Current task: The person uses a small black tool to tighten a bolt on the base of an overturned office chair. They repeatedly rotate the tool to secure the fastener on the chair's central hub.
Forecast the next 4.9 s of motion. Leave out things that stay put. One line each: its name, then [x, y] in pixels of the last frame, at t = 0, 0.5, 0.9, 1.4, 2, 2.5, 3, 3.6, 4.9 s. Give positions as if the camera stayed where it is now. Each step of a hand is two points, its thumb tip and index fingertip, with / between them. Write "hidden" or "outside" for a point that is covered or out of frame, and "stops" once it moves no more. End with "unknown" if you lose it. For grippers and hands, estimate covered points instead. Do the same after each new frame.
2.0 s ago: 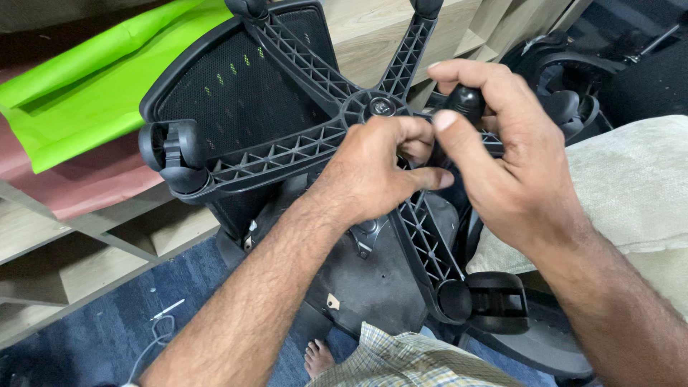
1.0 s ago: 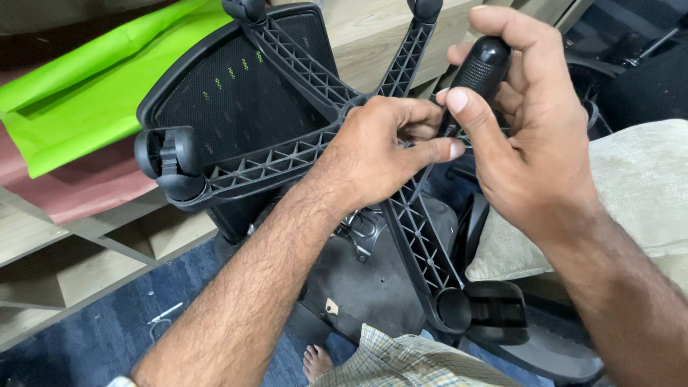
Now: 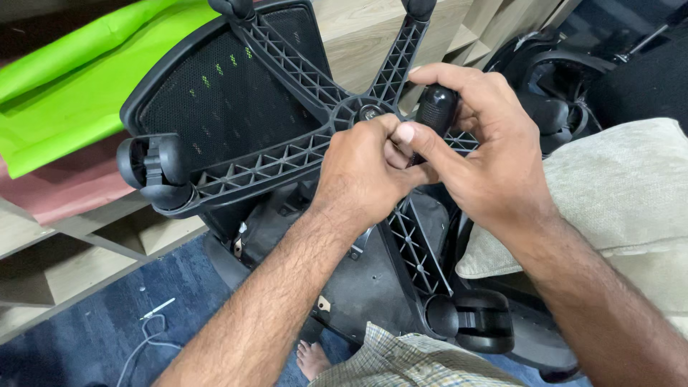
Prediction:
black-handled screwdriver: [432, 118] [432, 123] [439, 116] [450, 112] [439, 119] [447, 112] [452, 109] [443, 119] [443, 107]
left hand: [428, 178]/[400, 168] [430, 175]/[408, 161] [438, 165]/[424, 135] [436, 168]/[422, 132] [435, 170]/[417, 146] [447, 162]/[417, 144] [445, 165]/[426, 131] [421, 176]/[395, 133] [433, 171]/[414, 138]
right hand: [406, 132]/[416, 75] [411, 132]/[423, 78] [430, 125]/[427, 78] [433, 129]/[449, 61] [434, 131]/[444, 72] [452, 131]/[454, 61] [459, 122]/[451, 59] [446, 133]/[451, 66] [444, 112]/[434, 60]

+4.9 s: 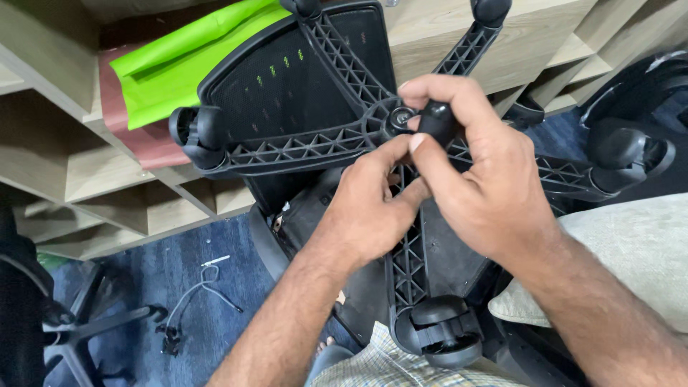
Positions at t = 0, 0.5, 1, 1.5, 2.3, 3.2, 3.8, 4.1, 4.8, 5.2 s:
black-handled screwdriver: [434, 127] [434, 127] [425, 140] [436, 134] [423, 147] [418, 125] [420, 124] [426, 136] [422, 128] [411, 135]
left hand: [426, 190]/[419, 153] [434, 188]/[426, 146] [426, 199]/[416, 155] [448, 187]/[435, 131] [413, 191]/[402, 152] [429, 182]/[424, 141] [423, 187]/[416, 157] [426, 184]/[412, 155] [424, 182]/[418, 131] [417, 183]/[411, 150]
right hand: [416, 133]/[408, 81] [428, 139]/[418, 89] [420, 159]/[404, 95] [415, 142]/[413, 101] [389, 157]/[392, 107] [411, 144]/[406, 86] [417, 135]/[401, 81] [396, 143]/[402, 99] [409, 147]/[405, 86] [382, 152]/[393, 98]

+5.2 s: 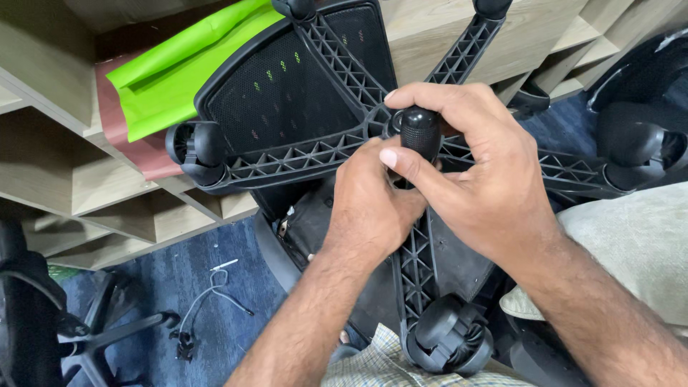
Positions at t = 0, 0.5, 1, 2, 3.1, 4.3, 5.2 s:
black-handled screwdriver: [418, 138] [420, 130] [444, 137] [399, 137] [400, 144] [413, 139] [402, 129]
left hand: [425, 186]/[418, 152] [438, 181]/[410, 158] [430, 205]/[440, 140] [395, 179]/[400, 149] [397, 197]/[402, 162] [424, 191]/[410, 157] [398, 188]/[412, 167]
right hand: [389, 157]/[400, 102] [411, 156]/[417, 94] [451, 148]/[443, 83] [391, 158]/[401, 85] [383, 167]/[388, 97] [391, 167]/[395, 96] [382, 147]/[384, 79]

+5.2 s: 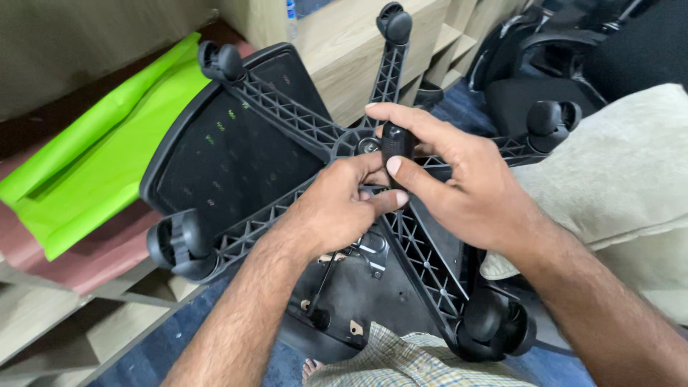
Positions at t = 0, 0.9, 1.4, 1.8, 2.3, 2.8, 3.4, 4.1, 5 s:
black-handled screwdriver: [397, 148] [393, 147] [410, 144] [423, 119] [415, 116] [414, 137] [430, 126] [427, 139] [422, 143]
left hand: [408, 201]/[406, 178] [414, 201]/[400, 169] [433, 195]/[412, 176] [433, 172]/[415, 165] [427, 169]/[409, 156] [418, 189]/[412, 151] [431, 182]/[416, 150] [423, 192]/[417, 165] [417, 198]/[433, 166]
right hand: [390, 169]/[373, 110] [382, 170]/[374, 109] [392, 166]/[388, 111] [404, 143]/[403, 74] [403, 137]/[404, 71] [394, 156]/[391, 110] [418, 135]/[407, 106] [408, 147]/[412, 101] [411, 156]/[410, 101]

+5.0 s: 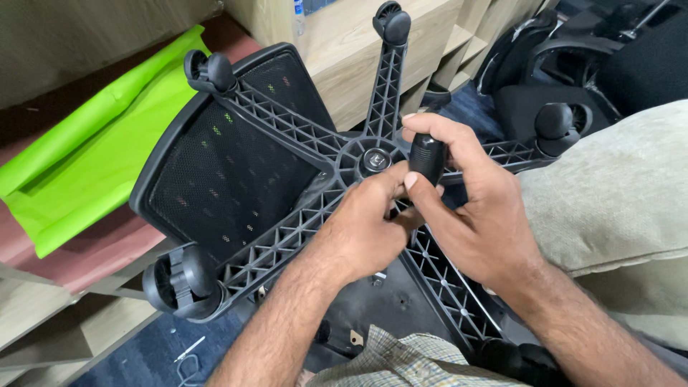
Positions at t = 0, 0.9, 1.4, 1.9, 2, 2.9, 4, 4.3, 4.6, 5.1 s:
black-handled screwdriver: [425, 163] [415, 170] [412, 169] [419, 169] [418, 165] [428, 163] [428, 160] [432, 150] [425, 157] [437, 153]
left hand: [416, 220]/[435, 187] [417, 215]/[416, 186] [419, 222]/[407, 192] [415, 212]/[413, 191] [428, 221]/[422, 190] [431, 210]/[424, 178] [424, 206]/[412, 178] [438, 211]/[423, 183] [430, 199]/[409, 181] [436, 201]/[417, 182]
right hand: [412, 179]/[413, 120] [398, 187]/[401, 138] [392, 182]/[399, 136] [396, 184]/[403, 132] [403, 177]/[403, 124] [410, 185]/[416, 122] [420, 181]/[413, 132] [430, 167]/[417, 123] [425, 178]/[414, 136] [430, 173]/[422, 132]

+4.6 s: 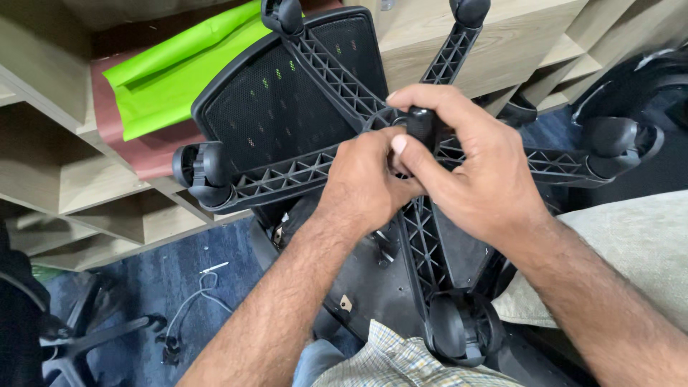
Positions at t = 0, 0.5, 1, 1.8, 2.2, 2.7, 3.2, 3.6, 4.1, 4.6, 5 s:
black-handled screwdriver: [419, 131] [433, 130] [433, 126] [428, 125] [430, 125] [441, 105] [441, 125] stops
left hand: [419, 178]/[408, 157] [425, 181]/[415, 160] [422, 176]/[428, 143] [413, 180]/[427, 156] [429, 193]/[425, 152] [437, 176]/[431, 158] [435, 186]/[431, 161] [437, 170]/[428, 141] [432, 173]/[422, 156] [431, 158]/[429, 139] [432, 178]/[433, 141]
right hand: [404, 145]/[402, 100] [411, 143]/[413, 100] [412, 136]/[417, 92] [404, 131]/[410, 83] [403, 138]/[422, 71] [414, 120]/[436, 46] [420, 134]/[428, 77] [417, 133]/[421, 92] [420, 135]/[429, 84] [417, 137]/[420, 93] [417, 131]/[423, 88]

